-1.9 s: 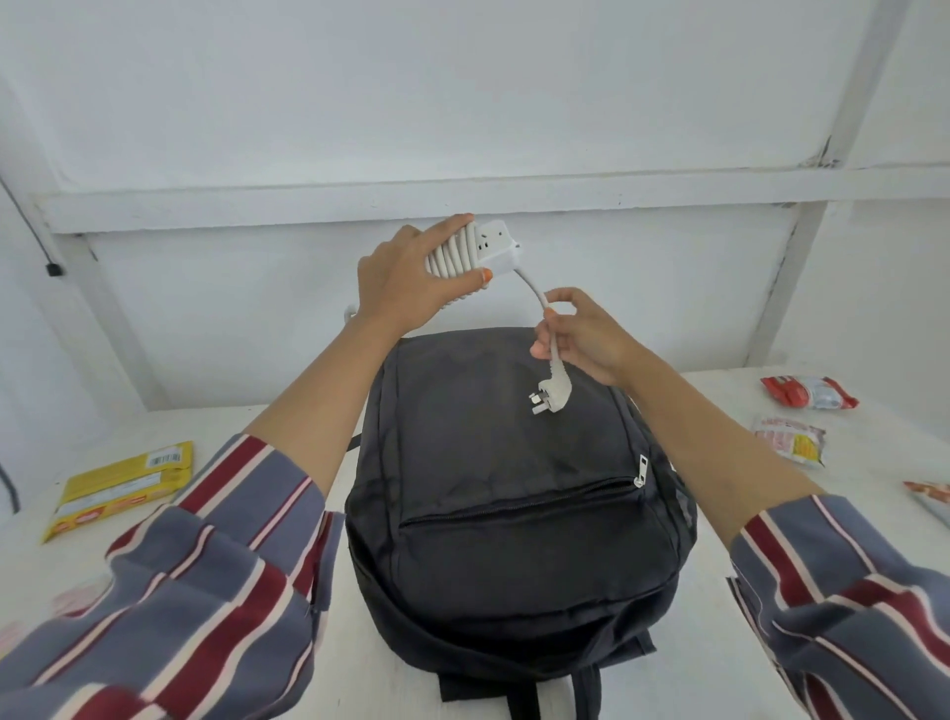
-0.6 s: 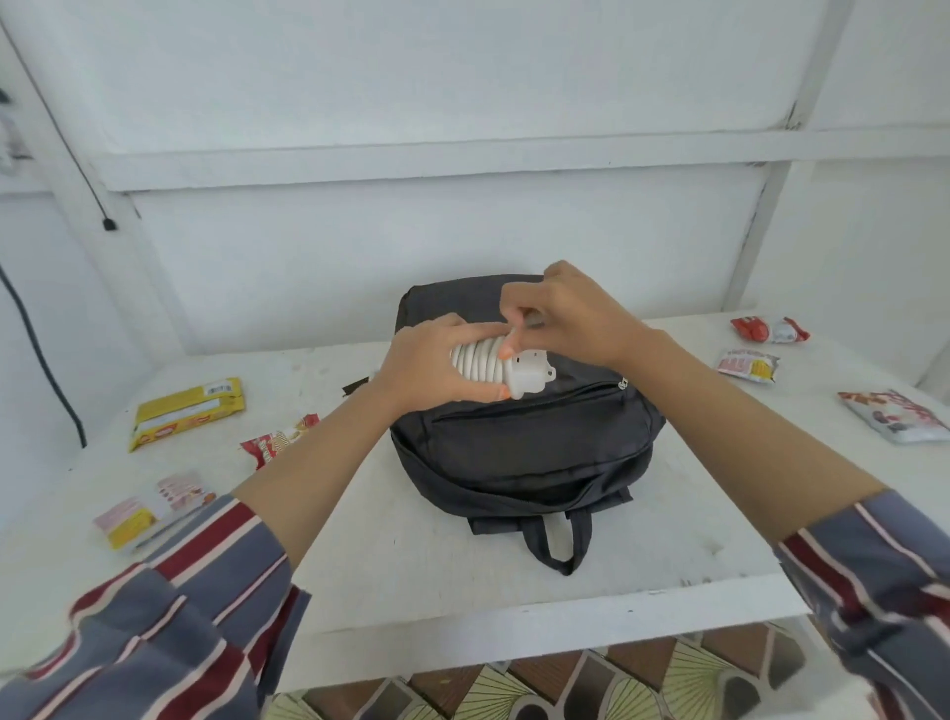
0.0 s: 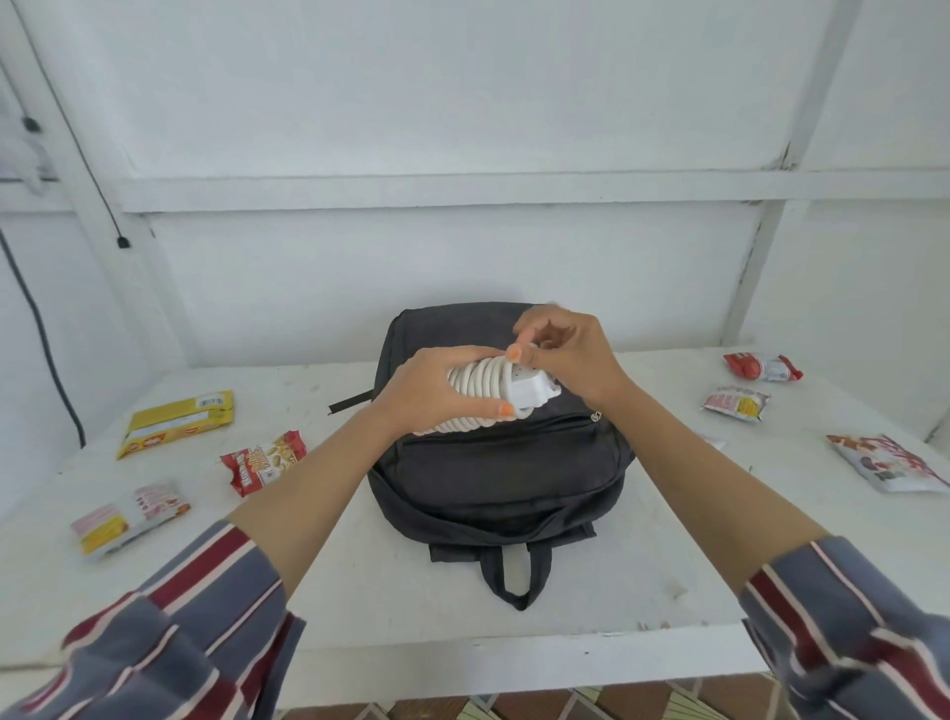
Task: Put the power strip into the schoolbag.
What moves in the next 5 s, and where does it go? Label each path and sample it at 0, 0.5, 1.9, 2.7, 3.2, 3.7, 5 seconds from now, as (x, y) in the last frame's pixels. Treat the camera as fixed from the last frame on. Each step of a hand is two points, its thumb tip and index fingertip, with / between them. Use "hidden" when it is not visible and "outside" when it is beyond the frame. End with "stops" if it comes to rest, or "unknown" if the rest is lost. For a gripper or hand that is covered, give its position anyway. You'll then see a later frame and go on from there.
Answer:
white power strip with wrapped cord: (478, 393) (473, 392) (519, 378) (518, 366) (516, 380) (516, 380) (545, 469)
left hand: (515, 408)/(513, 355) (506, 371)/(512, 358) (557, 375)/(553, 301) (531, 399)/(551, 314) (530, 415)/(555, 332) (528, 412)/(558, 337) (540, 518)/(556, 406)
right hand: (505, 355)/(519, 351) (521, 396)/(517, 333) (565, 344)/(547, 342) (610, 363)/(558, 344) (574, 408)/(548, 325) (557, 410)/(539, 340) (581, 516)/(578, 427)

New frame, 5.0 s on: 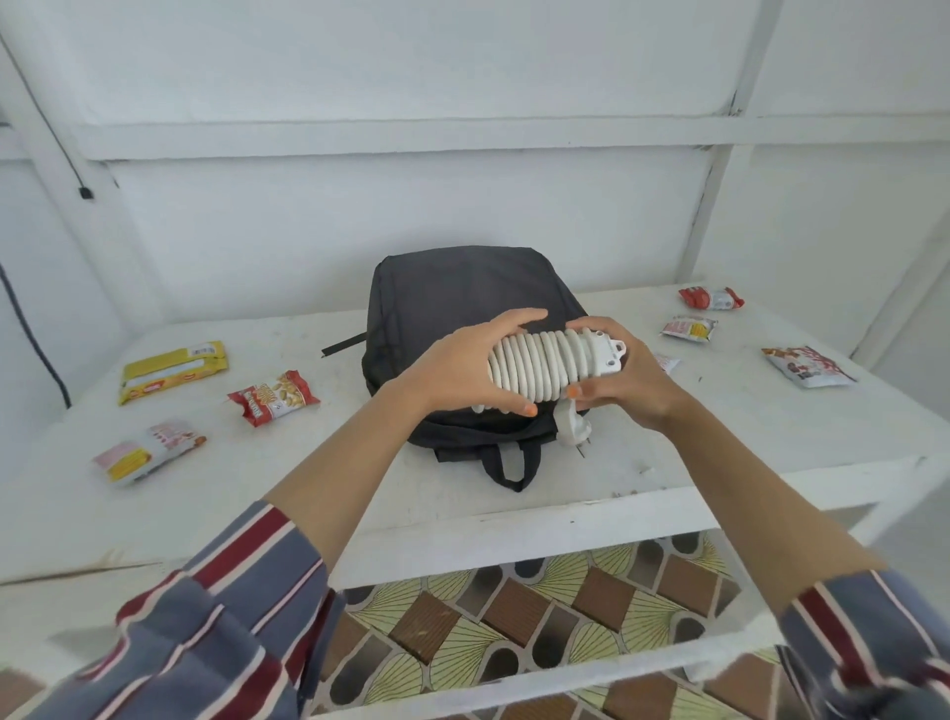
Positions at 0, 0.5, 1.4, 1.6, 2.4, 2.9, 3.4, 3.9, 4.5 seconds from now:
white power strip with wrapped cord: (537, 367) (594, 376) (586, 368) (588, 364) (518, 335) (506, 347) stops
left hand: (535, 406)/(543, 315) (486, 429)/(493, 387) (461, 327)/(495, 294) (483, 358)/(502, 326) (459, 271)/(490, 285) (459, 274)/(490, 284) (460, 275)/(490, 287) (462, 279)/(491, 290) (454, 271)/(448, 249)
right hand: (569, 398)/(562, 332) (641, 406)/(630, 347) (640, 391)/(609, 339) (636, 385)/(607, 338) (546, 356)/(546, 313) (535, 364)/(531, 319) (533, 362)/(536, 314) (536, 362)/(541, 318) (570, 297)/(575, 266)

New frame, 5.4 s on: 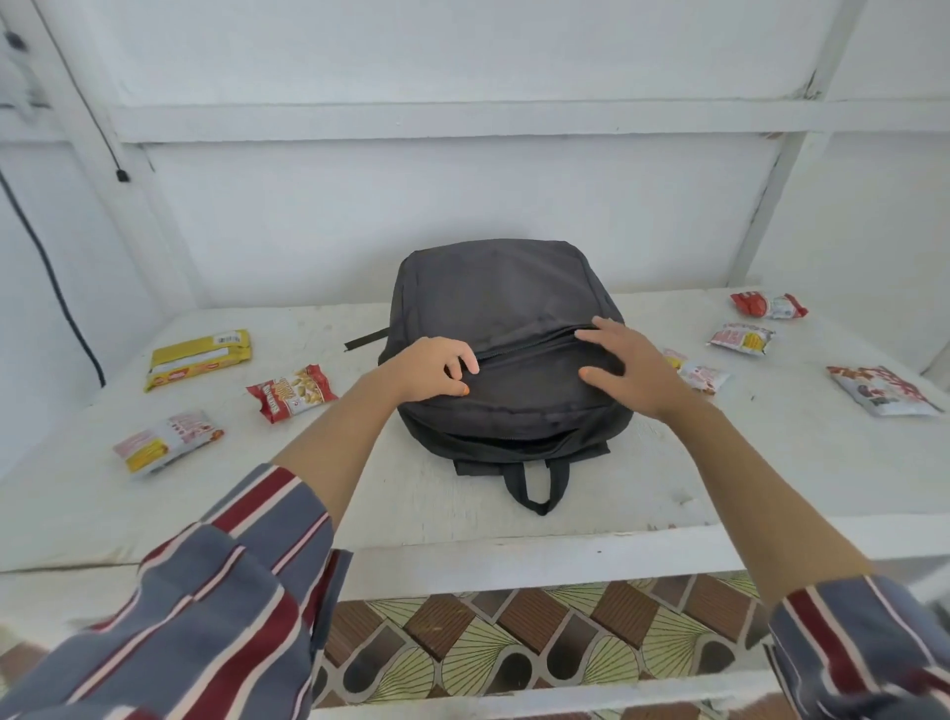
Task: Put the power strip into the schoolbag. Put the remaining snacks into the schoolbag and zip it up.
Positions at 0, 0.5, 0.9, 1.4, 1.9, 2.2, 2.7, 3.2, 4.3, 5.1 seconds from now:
red and orange snack packet: (292, 393) (292, 393) (292, 393) (292, 393) (283, 399) (283, 378) (401, 307) (556, 296) (548, 311) (522, 338)
white and yellow snack packet: (168, 442) (168, 442) (168, 442) (168, 442) (181, 434) (194, 409) (323, 318) (494, 294) (506, 276) (506, 276)
left hand: (467, 388)/(475, 375) (475, 403)/(479, 391) (364, 347)/(369, 332) (189, 446)/(183, 396) (186, 463)/(192, 402) (198, 438)/(213, 386) (325, 342)/(341, 298) (490, 320)/(505, 277) (496, 360)/(504, 332) (481, 299)/(505, 293)
right hand: (583, 369)/(573, 335) (574, 394)/(569, 349) (480, 324)/(471, 299) (278, 413)/(253, 364) (297, 419)/(268, 390) (292, 401)/(265, 370) (405, 332)/(383, 290) (557, 319)/(533, 278) (550, 332)/(526, 287) (525, 353)/(527, 323)

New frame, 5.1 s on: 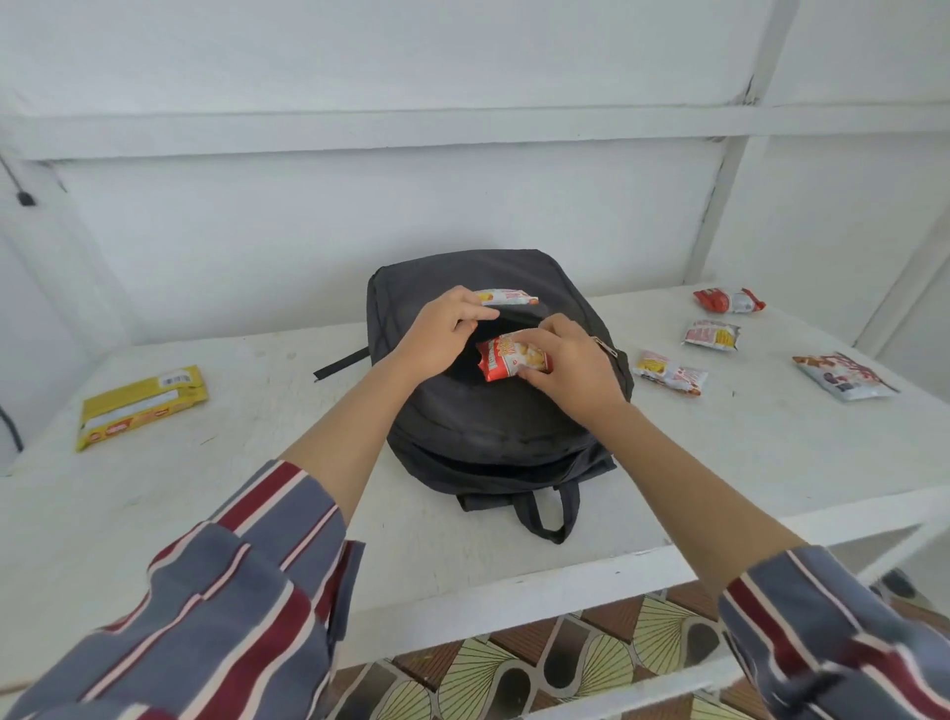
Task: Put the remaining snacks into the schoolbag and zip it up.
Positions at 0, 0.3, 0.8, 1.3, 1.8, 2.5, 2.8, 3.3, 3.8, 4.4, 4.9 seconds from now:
red and orange snack packet: (514, 356) (500, 344) (481, 333) hidden hidden hidden hidden hidden hidden hidden hidden
white and yellow snack packet: (502, 298) (502, 298) (502, 298) (502, 298) (502, 298) (502, 298) (502, 298) (492, 284) (522, 282) (549, 326) (505, 335)
left hand: (469, 318)/(491, 310) (469, 313)/(491, 308) (467, 316)/(492, 311) (476, 343)/(487, 356) (606, 335)/(605, 345) (688, 318)/(695, 311) (544, 255)/(551, 241) (467, 305)/(470, 287) (506, 351)/(487, 327) (472, 294)/(496, 294) (473, 304)/(501, 296)
right hand: (521, 372)/(519, 340) (517, 367)/(524, 349) (486, 353)/(488, 324) (518, 365)/(501, 344) (654, 348)/(638, 319) (733, 322)/(722, 294) (607, 281)/(592, 250) (486, 309)/(472, 271) (529, 292)/(519, 278) (585, 327)/(552, 301) (533, 337)/(521, 319)

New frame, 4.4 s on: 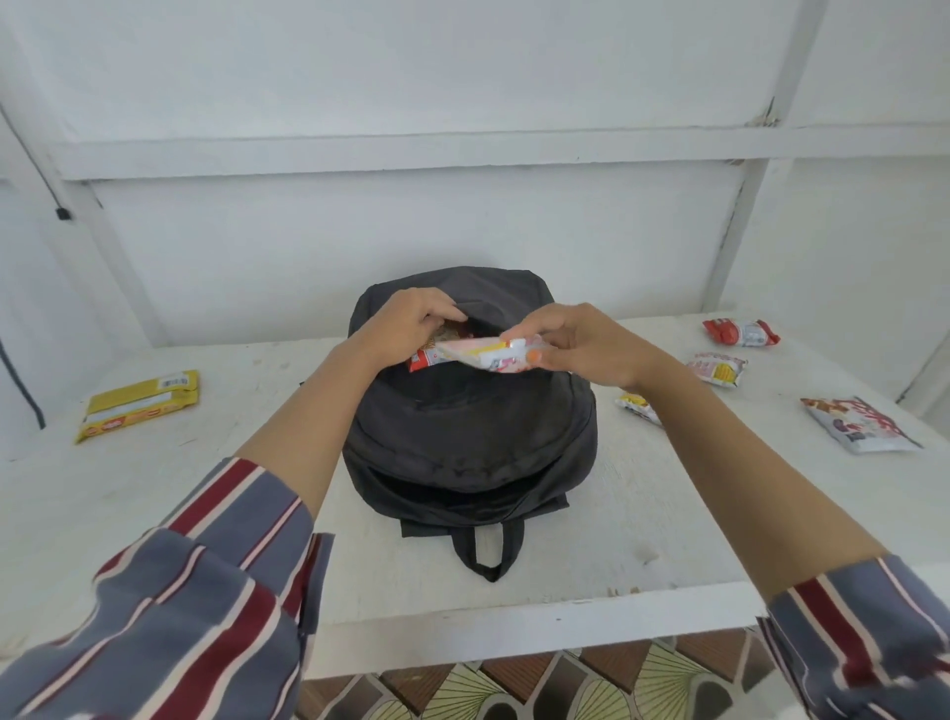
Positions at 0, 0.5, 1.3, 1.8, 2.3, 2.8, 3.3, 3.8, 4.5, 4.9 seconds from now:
white and yellow snack packet: (482, 355) (459, 359) (457, 354) hidden hidden hidden hidden hidden hidden hidden
white and yellow snack packet: (640, 407) (640, 407) (640, 407) (640, 407) (664, 409) (665, 409) (623, 292) (452, 321) (438, 318) (438, 318)
white and yellow snack packet: (717, 370) (717, 370) (717, 370) (717, 370) (720, 367) (701, 376) (678, 312) (519, 303) (510, 324) (462, 381)
left hand: (434, 316)/(461, 317) (435, 326)/(465, 319) (448, 341)/(473, 335) (586, 340)/(588, 348) (657, 419)/(676, 372) (652, 429)/(674, 393) (615, 319)/(626, 268) (448, 350)/(456, 293) (435, 406)/(442, 386) (416, 343)/(452, 342)
right hand: (531, 357)/(497, 329) (493, 363)/(484, 343) (471, 372)/(462, 349) (652, 356)/(638, 328) (721, 381)/(715, 346) (701, 392)/(692, 363) (680, 321)/(669, 300) (526, 320)/(512, 295) (518, 342)/(511, 317) (482, 396)/(478, 376)

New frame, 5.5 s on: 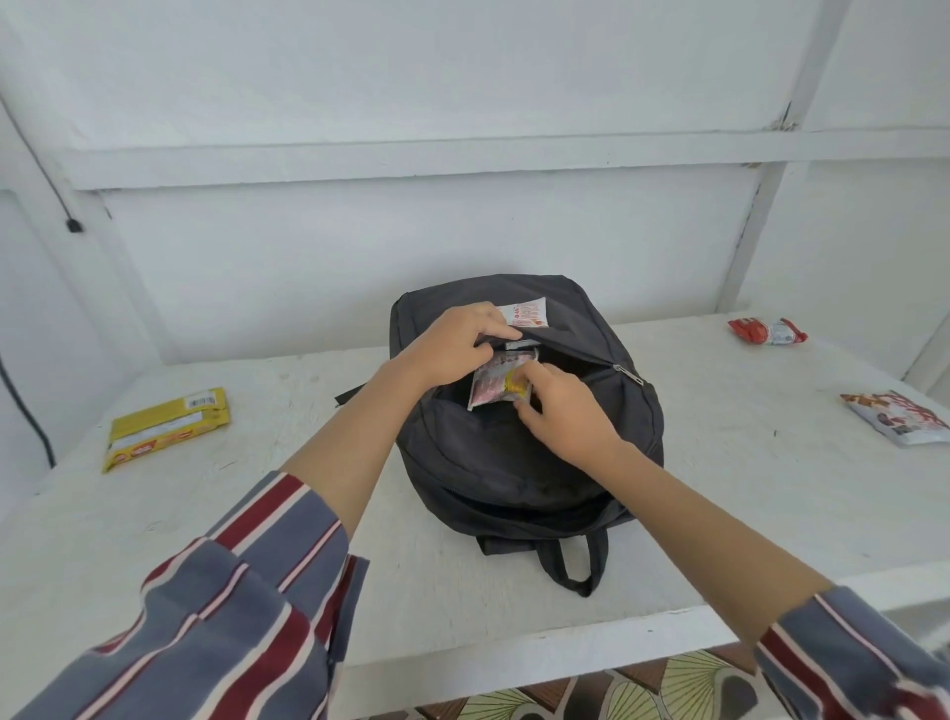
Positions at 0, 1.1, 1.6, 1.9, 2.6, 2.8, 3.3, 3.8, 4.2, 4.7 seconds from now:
black schoolbag: (524, 408) (524, 413) (527, 409) (524, 409) (523, 408) (524, 408) (506, 392) stops
white and yellow snack packet: (515, 315) (502, 328) (565, 299) (532, 389) (521, 355) (531, 349) hidden hidden hidden hidden
white and yellow snack packet: (502, 379) (479, 367) (479, 367) (479, 367) (479, 367) (479, 367) hidden hidden hidden hidden
larger white and red snack bag: (897, 417) (897, 417) (897, 417) (897, 417) (897, 417) (897, 417) (897, 417) (881, 419) (869, 420) (837, 415)
left hand: (483, 346)/(516, 332) (485, 369)/(507, 351) (478, 345)/(513, 336) (484, 334)/(518, 318) (482, 338)/(519, 322) (485, 341)/(520, 325) (528, 371)/(524, 381) (739, 361)/(752, 356) (777, 365)/(778, 350) (781, 336)/(773, 306)
right hand: (517, 395)/(516, 374) (521, 351)/(491, 325) (580, 304)/(572, 292) (543, 387)/(529, 373) (535, 377)/(522, 358) (531, 376)/(530, 348) (575, 405)/(548, 392) (846, 390)/(833, 374) (884, 423)/(897, 388) (859, 413)/(859, 373)

